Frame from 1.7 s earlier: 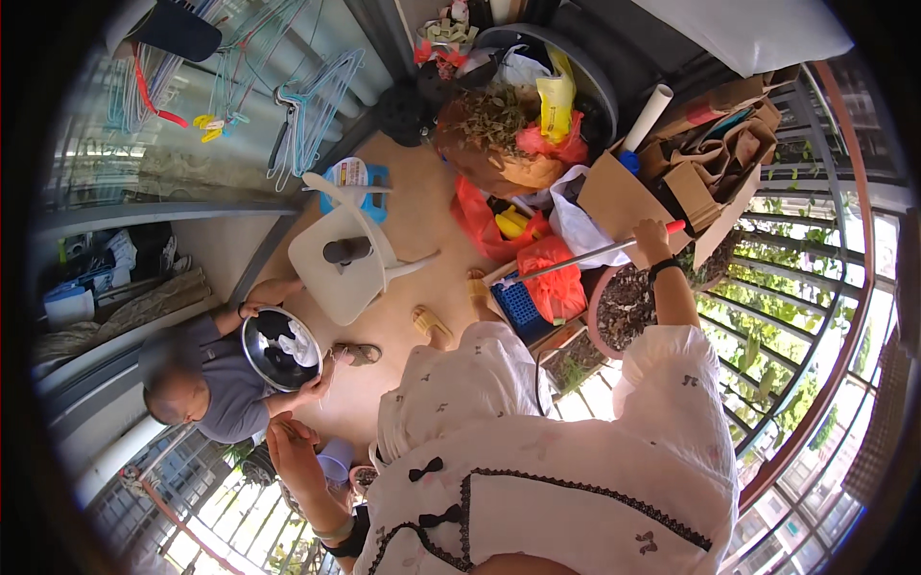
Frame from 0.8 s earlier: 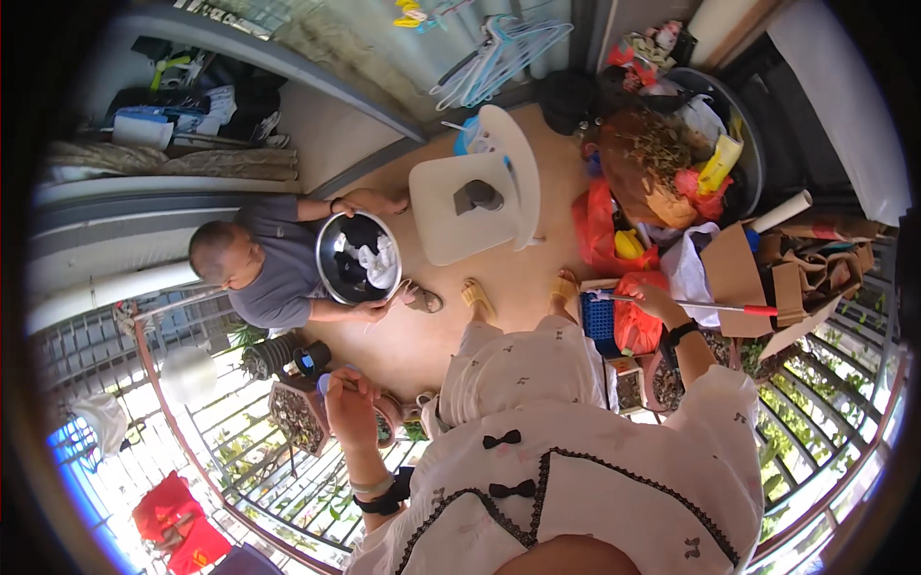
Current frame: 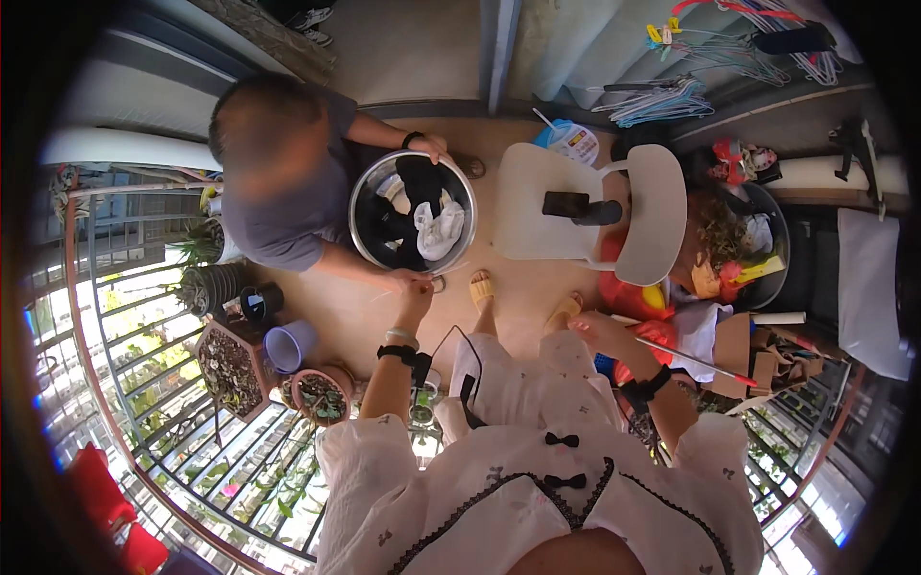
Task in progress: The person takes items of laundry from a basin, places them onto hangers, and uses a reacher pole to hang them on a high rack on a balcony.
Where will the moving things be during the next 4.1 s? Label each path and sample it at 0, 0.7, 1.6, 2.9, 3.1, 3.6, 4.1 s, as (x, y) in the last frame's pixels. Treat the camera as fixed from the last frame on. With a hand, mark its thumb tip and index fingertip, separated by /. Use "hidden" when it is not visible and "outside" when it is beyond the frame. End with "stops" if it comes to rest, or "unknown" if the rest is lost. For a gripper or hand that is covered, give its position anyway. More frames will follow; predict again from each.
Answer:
pale pink wire hanger: hidden (448, 280) (587, 300) (689, 389) (704, 387) (750, 443) (801, 508)
white T-shirt with teal lettering: (437, 229) (437, 229) (436, 229) (656, 478) (669, 484) (702, 476) (766, 515)
left hand: (432, 285)/(429, 284) (468, 296)/(453, 303) (435, 265)/(428, 251) (674, 526)/(646, 494) (722, 540)/(700, 515) (692, 483)/(691, 466) (715, 391)/(713, 382)
right hand: (580, 333)/(575, 324) (573, 363)/(572, 351) (613, 322)/(603, 336) (684, 415)/(670, 417) (687, 408)/(678, 411) (728, 452)/(727, 462) (796, 505)/(789, 514)

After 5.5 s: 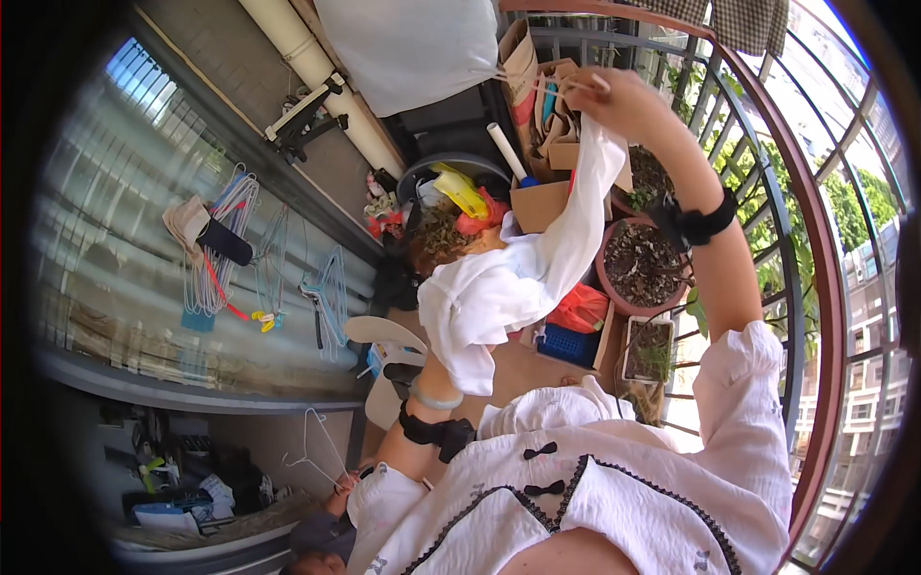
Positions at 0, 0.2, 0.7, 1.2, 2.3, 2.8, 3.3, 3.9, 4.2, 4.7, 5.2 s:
pale pink wire hanger: (568, 83) (558, 183) (522, 254) (581, 166) (612, 131) (627, 211) (583, 249) (430, 230) (472, 301) (471, 337) (458, 317)
white T-shirt with teal lettering: (518, 273) (502, 300) (515, 333) (531, 260) (514, 213) (502, 299) (463, 332) (460, 355) (445, 365) (407, 362) (413, 371)
left hand: (500, 328)/(499, 296) (495, 303)/(505, 278) (477, 329)/(505, 323) (518, 350)/(532, 350) (464, 294)/(456, 287) (384, 290)/(389, 283) (401, 294)/(399, 290) (348, 346)/(350, 334) (317, 351)/(314, 341) (283, 348)/(295, 335) (313, 406)/(275, 357)
right hand: (571, 95)/(595, 95) (553, 224)/(565, 206) (518, 284)/(545, 286) (556, 205)/(589, 222) (560, 133)/(587, 155) (612, 213)/(614, 215) (600, 253)/(587, 264) (498, 154)/(477, 212) (481, 248)/(482, 293) (501, 305)/(484, 333) (514, 268)/(490, 295)

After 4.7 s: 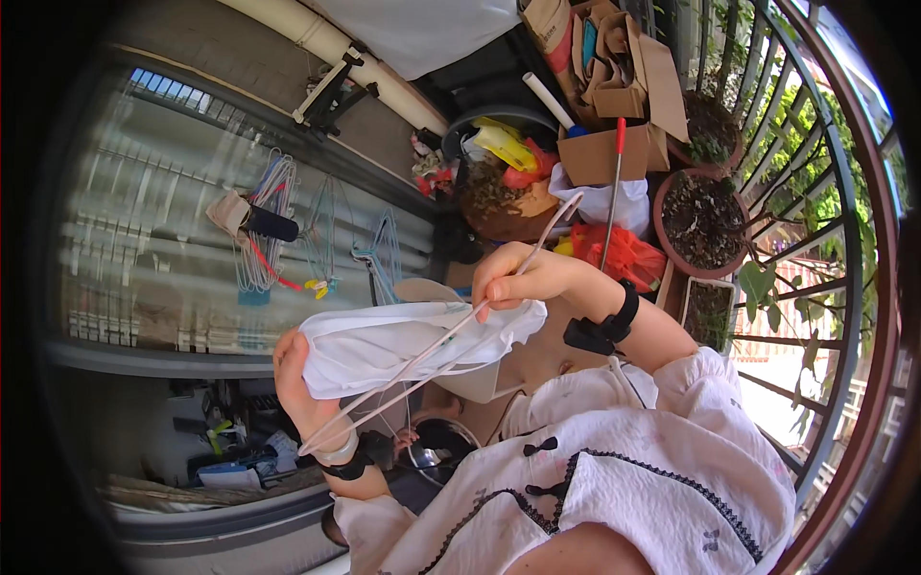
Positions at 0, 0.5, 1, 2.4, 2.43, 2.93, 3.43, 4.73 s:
pale pink wire hanger: (460, 328) (457, 302) (475, 285) (459, 303) (465, 298) (472, 298) (396, 340) (376, 319)
white T-shirt with teal lettering: (410, 345) (414, 355) (408, 363) (427, 371) (431, 367) (416, 372) (461, 366) (463, 327)
left hand: (292, 340)/(306, 325) (320, 388)/(291, 346) (304, 368)/(305, 347) (360, 361)/(356, 353) (357, 361)/(351, 353) (360, 384)/(340, 375) (370, 352)/(362, 333) (356, 343)/(359, 332)
right hand: (490, 296)/(478, 322) (512, 250)/(494, 277) (522, 248)/(517, 257) (476, 252)/(495, 275) (485, 257)/(502, 278) (498, 255)/(509, 279) (393, 334)/(389, 306) (518, 225)/(498, 181)

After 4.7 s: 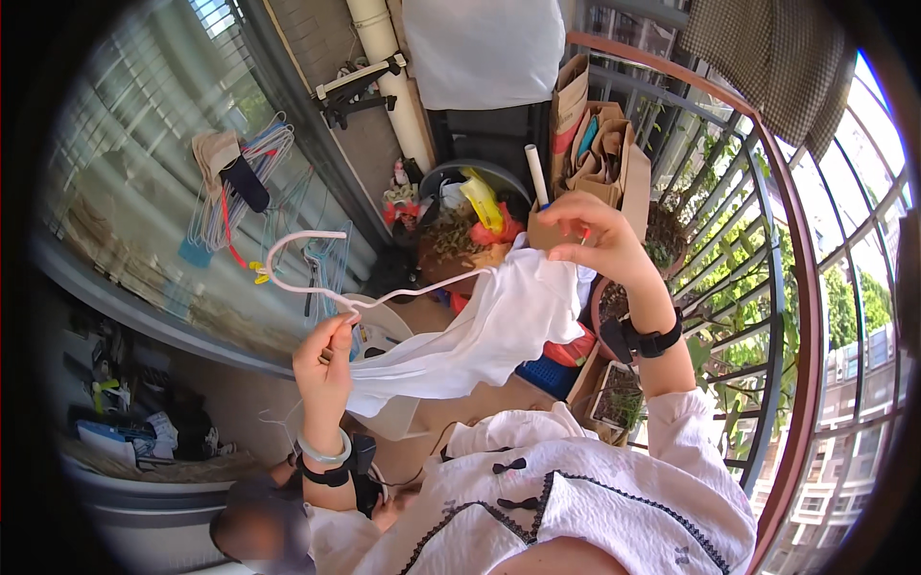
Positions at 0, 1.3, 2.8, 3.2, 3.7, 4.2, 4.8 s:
metal reacher pole with red handle: (556, 290) (556, 290) (556, 290) (556, 290) (556, 290) (556, 290) (582, 246)
pale pink wire hanger: (377, 309) (431, 277) (391, 316) (388, 321) (406, 355) (424, 418) (401, 457)
white T-shirt with teal lettering: (482, 333) (446, 333) (471, 341) (466, 349) (476, 349) (468, 388) (447, 420)
wooden clothespin: hidden (395, 351) (533, 251) (535, 262) (526, 292) (504, 376) (458, 403)
left hand: (348, 327)/(352, 317) (403, 296)/(422, 293) (360, 348)/(366, 339) (359, 353)/(366, 344) (377, 379)/(377, 370) (401, 433)/(393, 433) (382, 473)/(376, 476)
right hand: (557, 257)/(554, 218) (405, 357)/(392, 350) (540, 235)/(532, 229) (537, 244)/(529, 241) (620, 185)/(615, 170) (592, 254)/(588, 247) (576, 254)/(575, 254)

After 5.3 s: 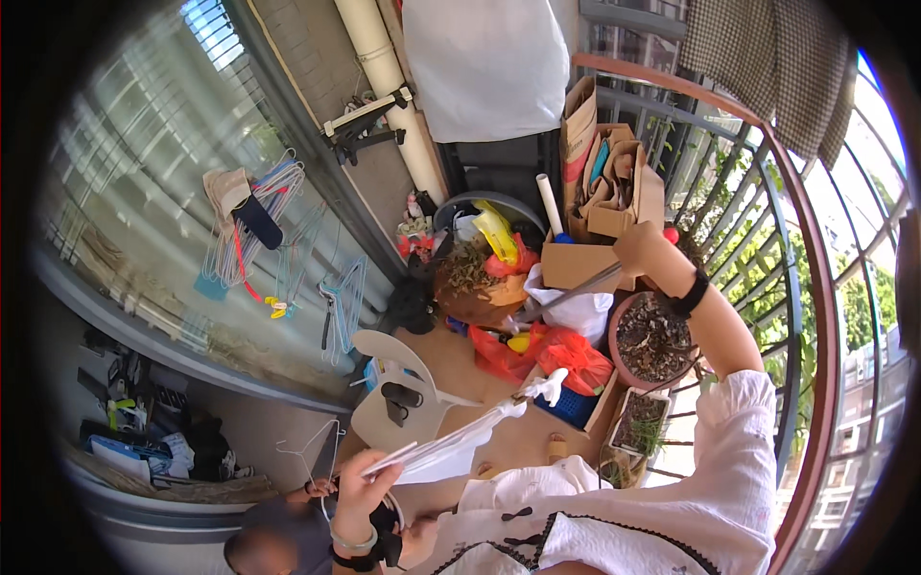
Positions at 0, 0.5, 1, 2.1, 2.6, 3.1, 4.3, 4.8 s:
metal reacher pole with red handle: (590, 283) (738, 243) (658, 288) hidden hidden hidden hidden hidden
pale pink wire hanger: (410, 453) (434, 269) (592, 16) hidden hidden hidden hidden hidden
white T-shirt with teal lettering: (458, 443) (461, 371) (560, 238) hidden hidden hidden hidden hidden
wooden clothespin: (518, 397) (573, 250) (765, 84) hidden hidden hidden hidden hidden
left hand: (400, 466)/(396, 463) (401, 271)/(417, 280) outside (601, 226)/(700, 88) (471, 363)/(485, 312) (489, 345)/(487, 293) (484, 342)/(479, 304) (478, 380)/(471, 343)
right hand: (629, 272)/(630, 264) (668, 451)/(654, 452) (609, 488)/(597, 489) unknown

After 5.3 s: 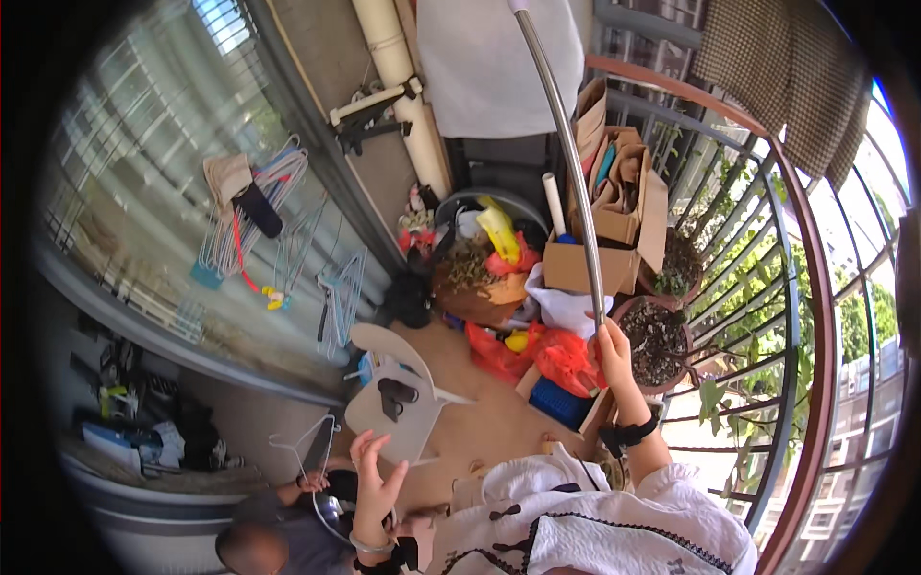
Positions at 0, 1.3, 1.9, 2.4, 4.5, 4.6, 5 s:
metal reacher pole with red handle: (578, 180) (577, 354) (588, 321) (577, 342) stops
light blue wire hanger: (309, 448) (309, 448) (309, 448) (309, 448) (405, 482) (407, 482) (339, 389)
black garment: hidden (358, 504) (358, 504) (358, 504) (312, 518) (298, 527) (296, 545)
left hand: (406, 466)/(387, 440) (378, 551)/(357, 540) outside outside (298, 531)/(297, 530) (280, 532)/(276, 529) (246, 529)/(238, 518)
right hand: (602, 326)/(590, 316) (574, 327)/(577, 326) (603, 274)/(604, 276) (611, 273)/(609, 272) (426, 470)/(436, 477) (433, 465)/(443, 473) (436, 393)/(433, 424)

